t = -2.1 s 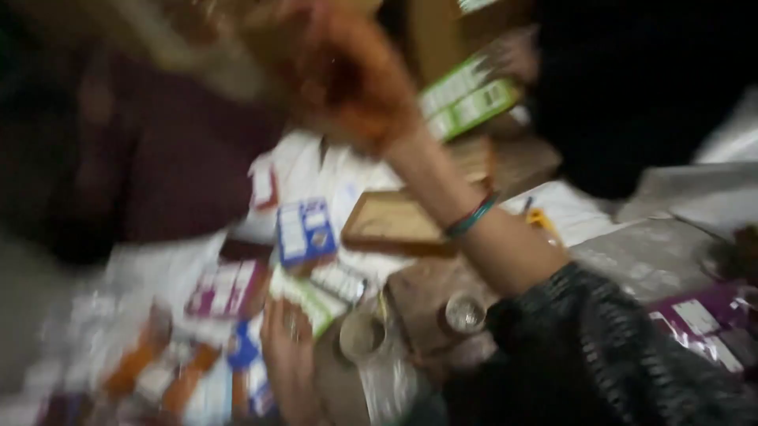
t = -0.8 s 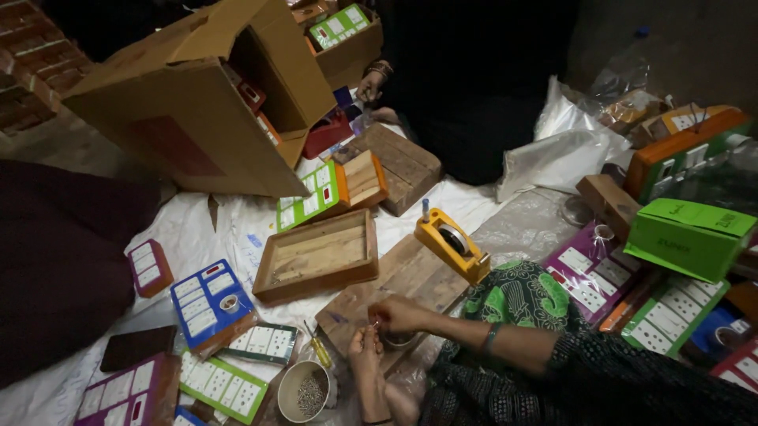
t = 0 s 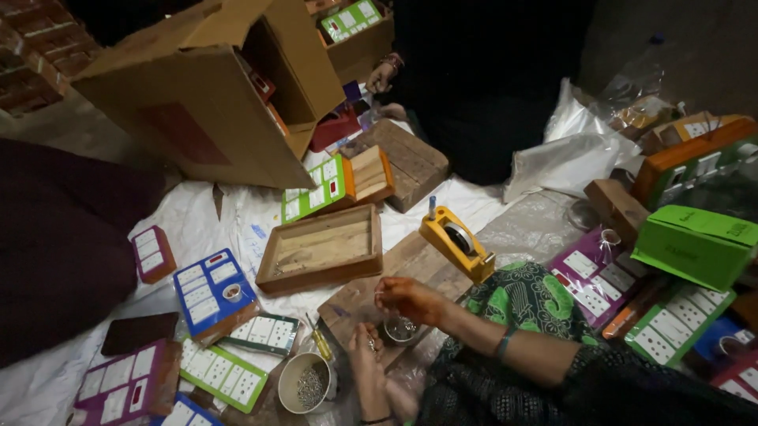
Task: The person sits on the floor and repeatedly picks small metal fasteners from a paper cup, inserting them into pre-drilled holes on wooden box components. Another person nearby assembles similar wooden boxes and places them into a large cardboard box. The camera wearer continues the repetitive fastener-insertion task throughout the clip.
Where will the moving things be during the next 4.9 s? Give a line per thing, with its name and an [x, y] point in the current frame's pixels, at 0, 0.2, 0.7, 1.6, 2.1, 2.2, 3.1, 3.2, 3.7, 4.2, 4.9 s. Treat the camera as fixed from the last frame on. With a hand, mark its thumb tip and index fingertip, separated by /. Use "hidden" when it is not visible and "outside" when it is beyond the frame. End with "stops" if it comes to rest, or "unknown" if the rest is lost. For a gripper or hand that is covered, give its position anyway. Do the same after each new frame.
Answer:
handful of small metal screws: [373, 343] [366, 347] [365, 356] [367, 360] [391, 341] [391, 345] [395, 347] [397, 346] [396, 342] [398, 343] [403, 343]
left hand: [360, 326]/[368, 326] [353, 327]/[364, 328] [349, 340]/[355, 340] [358, 340]/[361, 329] [375, 322]/[392, 313] [376, 322]/[391, 319] [383, 323]/[390, 322] [384, 323]/[391, 322] [384, 319]/[394, 317] [393, 322]/[398, 321] [397, 322]/[405, 324]
right hand: [380, 294]/[380, 293] [376, 298]/[375, 302] outside [427, 376]/[423, 367] [397, 344]/[388, 328] [397, 341]/[387, 326] [392, 328]/[392, 325] [395, 327]/[392, 323] [396, 322]/[396, 325] [400, 300]/[401, 301] [402, 319]/[400, 317]

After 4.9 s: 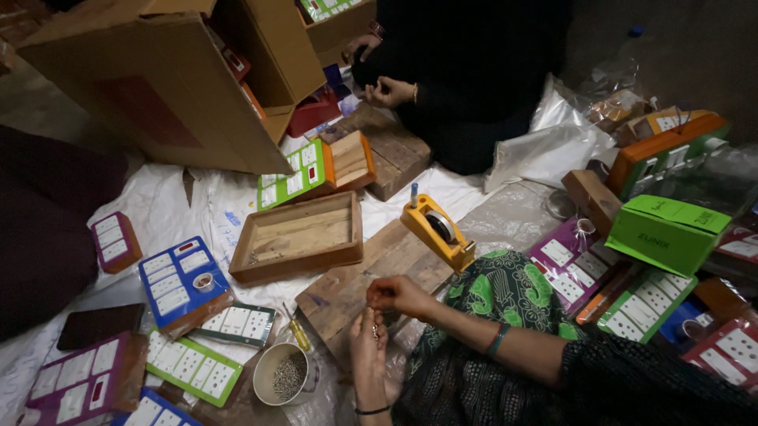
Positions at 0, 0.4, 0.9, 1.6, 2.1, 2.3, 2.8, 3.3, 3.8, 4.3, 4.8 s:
left hand: [369, 309]/[378, 311] [369, 308]/[377, 314] [370, 306]/[378, 311] [368, 301]/[373, 309] [364, 303]/[374, 306] [361, 302]/[366, 294] [360, 300]/[379, 303] [372, 303]/[375, 299] [365, 300]/[369, 303] [370, 300]/[376, 305] [371, 297]/[374, 308]
right hand: [374, 306]/[372, 305] [381, 309]/[371, 305] [380, 303]/[374, 299] [375, 300]/[370, 295] [377, 287]/[376, 287] [372, 306]/[369, 301] [372, 311]/[371, 305] [367, 295]/[374, 289] [369, 298]/[369, 294] [383, 301]/[370, 294] [374, 293]/[369, 289]

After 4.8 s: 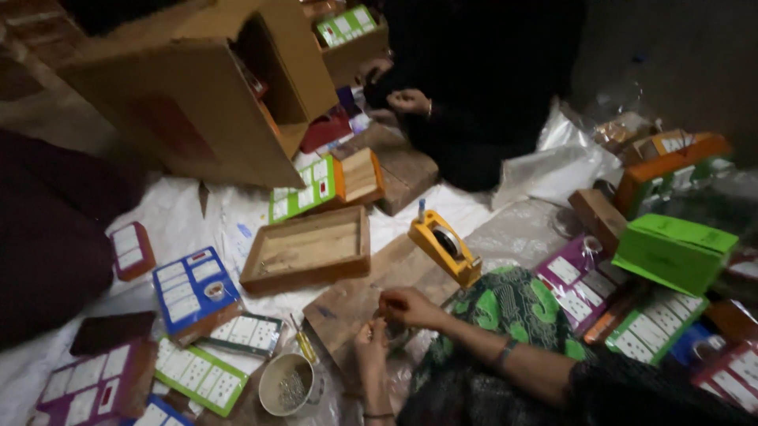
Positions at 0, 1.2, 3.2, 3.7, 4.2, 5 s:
left hand: [381, 317]/[384, 328] [381, 317]/[385, 326] outside/[289, 422] unknown
right hand: [385, 312]/[380, 309] [387, 310]/[380, 306] [449, 420]/[439, 418] outside [327, 379]/[298, 384] [592, 384]/[575, 400]

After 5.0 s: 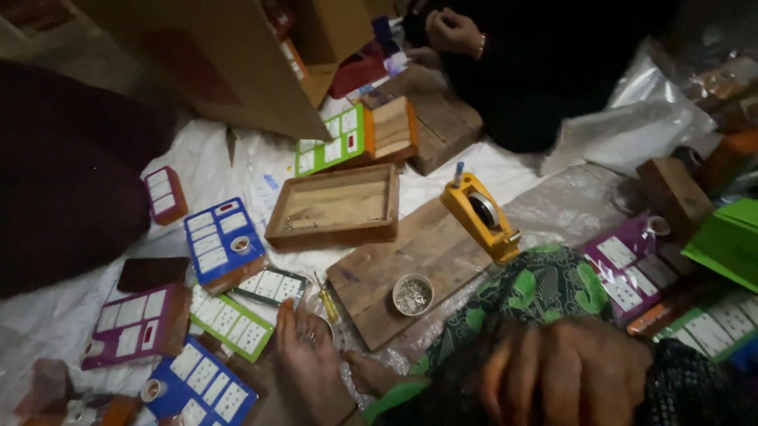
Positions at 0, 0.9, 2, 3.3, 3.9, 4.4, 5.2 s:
handful of small metal screws: [311, 336] [406, 307] [411, 301] hidden hidden hidden hidden
left hand: [287, 313]/[287, 300] [385, 283]/[397, 277] [405, 276]/[409, 272] [405, 278]/[410, 286] [398, 281]/[399, 287] [395, 281]/[397, 287] [399, 280]/[403, 287]
right hand: [634, 416]/[608, 415] [407, 293]/[397, 280] [404, 270]/[404, 269] [412, 276]/[407, 273] [409, 280]/[403, 274] [405, 282]/[400, 276] [402, 281]/[399, 279]

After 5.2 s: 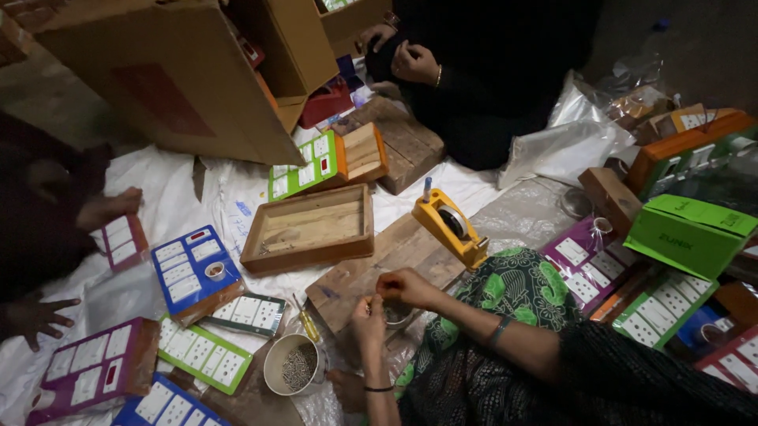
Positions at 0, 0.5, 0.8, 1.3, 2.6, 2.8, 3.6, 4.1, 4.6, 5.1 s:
left hand: [378, 296]/[383, 303] [376, 297]/[385, 304] [377, 298]/[386, 299] [376, 300]/[386, 306] [376, 297]/[389, 307] [372, 295]/[380, 299] [365, 291]/[384, 286] [374, 291]/[380, 293] [378, 293]/[381, 293] [382, 295]/[386, 302]
right hand: [381, 295]/[379, 294] [384, 296]/[383, 294] [385, 296]/[384, 295] [386, 296]/[385, 295] [389, 295]/[389, 296] [392, 283]/[391, 279] [381, 304]/[382, 297] [380, 291]/[380, 289] [384, 286]/[381, 286] [392, 292]/[389, 289]

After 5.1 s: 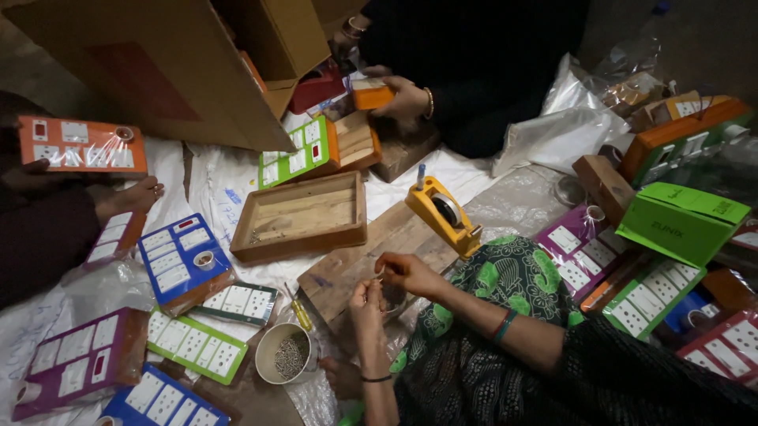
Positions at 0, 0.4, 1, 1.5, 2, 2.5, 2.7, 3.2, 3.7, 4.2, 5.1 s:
right hand: [385, 279]/[382, 275] [389, 289]/[382, 284] [387, 287]/[380, 283] [383, 277]/[379, 272] [386, 282]/[377, 278] [384, 267]/[380, 265] [375, 289]/[371, 283] [377, 296]/[374, 291] [376, 274]/[376, 275] [381, 275]/[377, 274] [381, 279]/[379, 279]

